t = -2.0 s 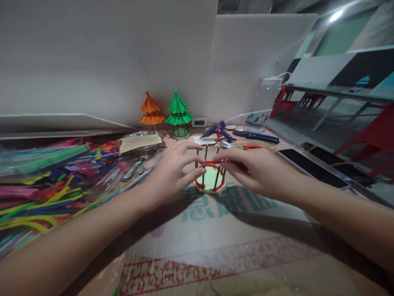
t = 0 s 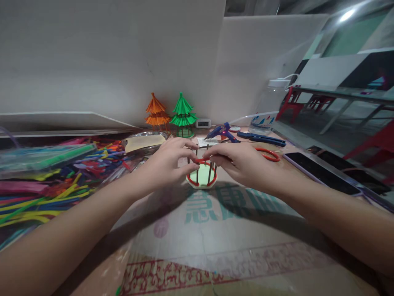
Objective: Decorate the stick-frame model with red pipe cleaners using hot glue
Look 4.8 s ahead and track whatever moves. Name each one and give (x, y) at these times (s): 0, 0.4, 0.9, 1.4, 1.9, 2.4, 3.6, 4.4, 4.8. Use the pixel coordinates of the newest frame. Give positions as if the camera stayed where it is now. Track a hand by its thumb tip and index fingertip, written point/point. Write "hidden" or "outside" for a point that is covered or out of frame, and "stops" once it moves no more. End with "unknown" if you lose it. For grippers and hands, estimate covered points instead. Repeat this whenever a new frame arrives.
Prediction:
right hand: (211, 157)/(202, 158) (213, 160)/(203, 161) (213, 160)/(203, 162) (213, 160)/(203, 162) (213, 159)/(204, 161) (213, 159)/(204, 163) (213, 161)/(211, 162) stops

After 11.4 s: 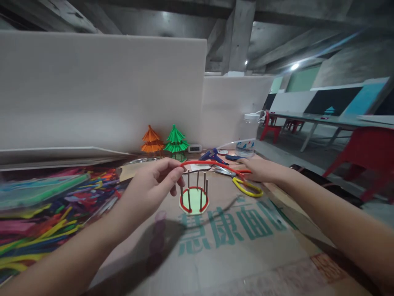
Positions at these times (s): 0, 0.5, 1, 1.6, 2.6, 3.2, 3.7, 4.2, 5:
long red pipe cleaner: (214, 163) (200, 141) (195, 143) (209, 163) (205, 200) (205, 200) (210, 199) (217, 140) (204, 176)
short red pipe cleaner piece: hidden hidden hidden hidden (173, 167) (177, 189) hidden hidden hidden
scissors with red and yellow handles: (237, 178) (238, 171) (222, 183) (218, 195) (226, 186) (225, 189) stops
left hand: (185, 169)/(184, 176) (174, 155)/(171, 163) (176, 157)/(175, 165) (191, 179)/(191, 188) (169, 171)/(175, 172) (179, 198)/(179, 191) (182, 203)/(181, 205) (180, 204)/(178, 208) (181, 204)/(177, 207)
right hand: (245, 176)/(236, 163) (235, 172)/(234, 169) (215, 193)/(210, 183) (208, 207)/(203, 196) (226, 188)/(224, 181) (220, 181)/(215, 181) (220, 192)/(219, 196) (238, 145)/(239, 144) (210, 163)/(214, 162)

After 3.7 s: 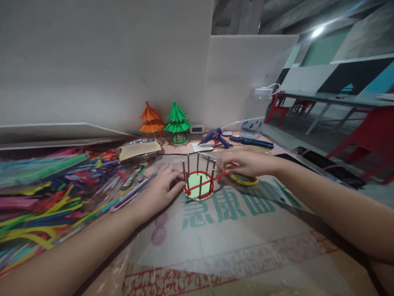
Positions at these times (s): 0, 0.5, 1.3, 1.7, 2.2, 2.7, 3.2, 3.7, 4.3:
long red pipe cleaner: (213, 178) (224, 113) (211, 154) stops
blue hot glue gun: (214, 136) (214, 136) (213, 136) (232, 121) (240, 138) (237, 151) (235, 154) stops
left hand: (185, 182)/(184, 184) (183, 183)/(181, 187) (183, 183)/(180, 186) (187, 189)/(184, 187) (187, 189)/(187, 182) (194, 187)/(193, 188) stops
right hand: (224, 172)/(222, 176) (249, 120)/(249, 119) (213, 144)/(217, 143) (224, 131)/(226, 135) (231, 154)/(231, 154) (231, 171)/(236, 167) (225, 169)/(222, 159) (224, 170)/(225, 159) (225, 170)/(227, 160)

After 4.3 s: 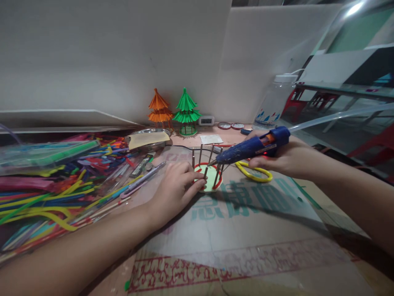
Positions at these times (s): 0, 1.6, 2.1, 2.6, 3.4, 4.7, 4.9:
short red pipe cleaner piece: hidden hidden hidden hidden (173, 131) (207, 150) (207, 148)
blue hot glue gun: (255, 147) hidden hidden (261, 137) (224, 129) stops
left hand: (203, 181)/(204, 181) (203, 180)/(204, 182) (203, 181)/(204, 182) (202, 180)/(203, 183) (171, 147)/(183, 143) (208, 151)/(202, 159) (206, 147)/(202, 155)

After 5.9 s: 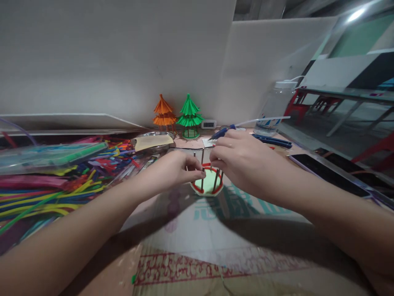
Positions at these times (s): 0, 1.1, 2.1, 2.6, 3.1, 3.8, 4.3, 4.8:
short red pipe cleaner piece: (207, 166) (208, 169) (212, 168) (215, 168) (216, 169) (211, 168) stops
left hand: (205, 174)/(200, 180) (206, 177)/(203, 180) (213, 170)/(211, 165) (211, 169)/(209, 168) (210, 169)/(209, 170) (204, 177)/(202, 171) (206, 174)/(202, 175) (205, 176)/(207, 173)
right hand: (216, 159)/(219, 168) (216, 165)/(218, 172) (216, 179)/(210, 180) (214, 179)/(211, 186) (214, 179)/(214, 187) (215, 179)/(210, 182) (228, 169)/(225, 169) (215, 162)/(204, 164)

